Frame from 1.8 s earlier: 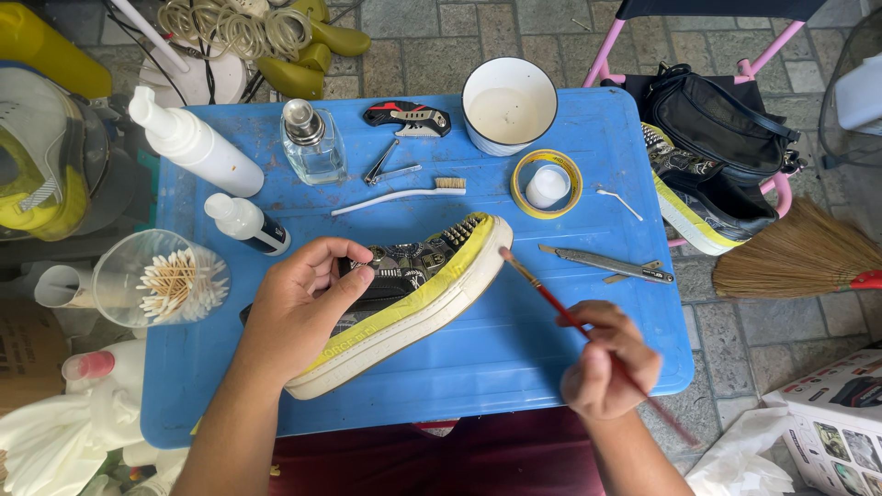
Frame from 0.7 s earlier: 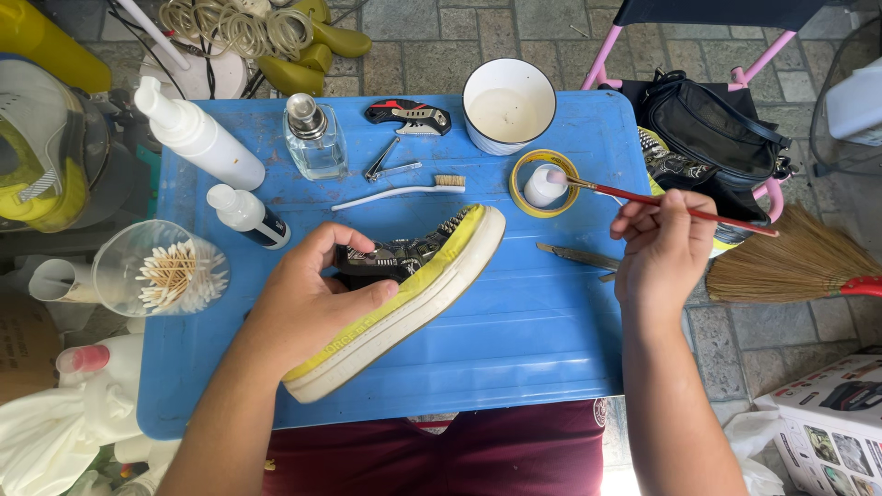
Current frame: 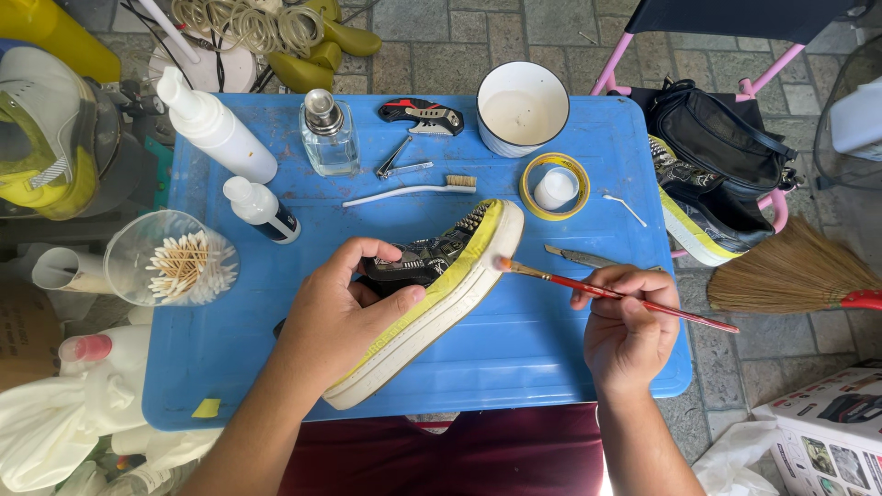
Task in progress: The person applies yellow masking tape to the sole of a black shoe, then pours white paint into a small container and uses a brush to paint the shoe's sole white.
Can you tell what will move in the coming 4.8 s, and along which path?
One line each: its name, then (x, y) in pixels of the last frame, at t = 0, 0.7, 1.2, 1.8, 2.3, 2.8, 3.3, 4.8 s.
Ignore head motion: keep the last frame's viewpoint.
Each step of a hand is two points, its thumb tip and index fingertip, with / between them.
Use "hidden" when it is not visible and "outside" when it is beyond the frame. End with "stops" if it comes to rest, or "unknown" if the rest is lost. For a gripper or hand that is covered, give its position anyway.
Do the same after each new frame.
black patterned sneaker with yellow-taped white sole: (416, 300) (419, 300) (419, 301) (419, 301) (419, 304) (417, 304) (418, 303) (436, 296)
red-handled paintbrush: (617, 296) (616, 289) (614, 318) (610, 299) (618, 287) (618, 269) (613, 278) (669, 200)
left hand: (420, 295)/(398, 263) (422, 298)/(400, 266) (423, 297)/(400, 265) (422, 297)/(398, 265) (421, 301)/(399, 267) (417, 300)/(396, 268) (419, 299)/(398, 267) (439, 339)/(436, 292)
right hand: (632, 298)/(624, 287) (628, 294)/(624, 282) (622, 320)/(616, 306) (631, 300)/(619, 293) (637, 287)/(629, 281) (638, 272)/(629, 267) (634, 278)/(624, 274) (676, 188)/(671, 196)

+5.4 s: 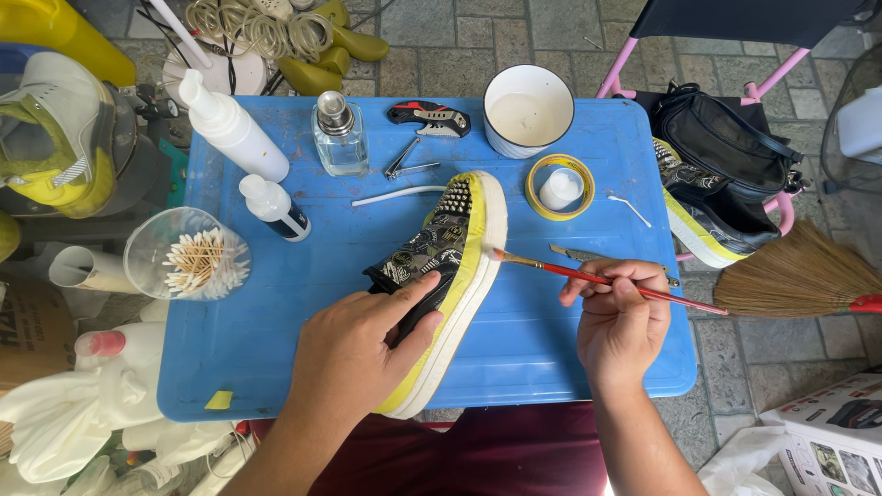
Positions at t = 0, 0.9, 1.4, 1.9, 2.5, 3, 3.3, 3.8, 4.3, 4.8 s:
red-handled paintbrush: (608, 281) (605, 284) (593, 266) (590, 300) (592, 294) (595, 293) (594, 285) (595, 299) (591, 281) (600, 273)
right hand: (624, 280)/(615, 275) (619, 284)/(610, 277) (620, 266)/(604, 262) (616, 296)/(600, 294) (604, 298)/(600, 288) (603, 296)/(600, 285) (603, 289)/(600, 281) (604, 299)/(597, 290) (614, 278)/(601, 274) (620, 271)/(607, 266)

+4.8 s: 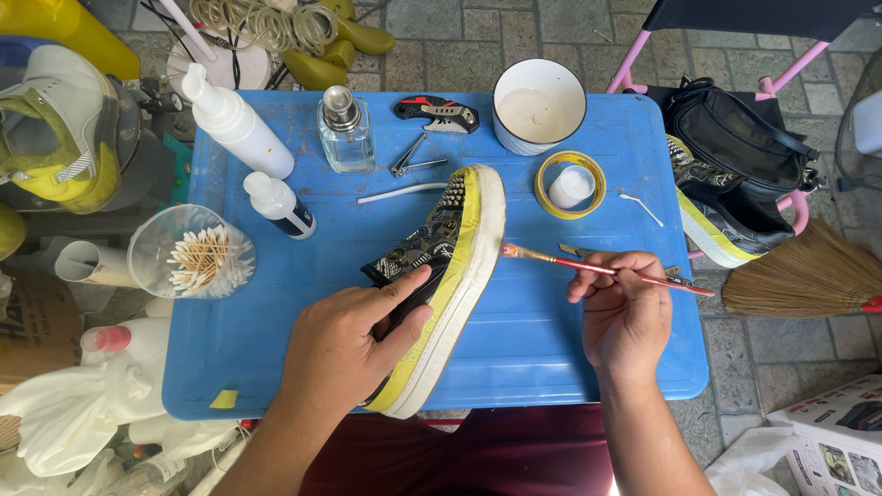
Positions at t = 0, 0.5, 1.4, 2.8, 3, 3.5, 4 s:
black patterned sneaker with yellow-taped white sole: (434, 287) (433, 286) (453, 292) stops
red-handled paintbrush: (608, 271) (607, 290) (675, 199) (618, 311) (620, 320) (606, 298) (596, 283)
left hand: (427, 313)/(428, 269) (425, 312)/(424, 268) (446, 318)/(440, 276) (451, 317)/(445, 277) (452, 317)/(446, 276) (448, 318)/(443, 277) (443, 317)/(437, 277)
right hand: (628, 270)/(615, 265) (635, 288)/(622, 286) (674, 185)/(669, 198) (616, 313)/(619, 301) (618, 321)/(618, 309) (623, 301)/(617, 289) (622, 285)/(613, 279)

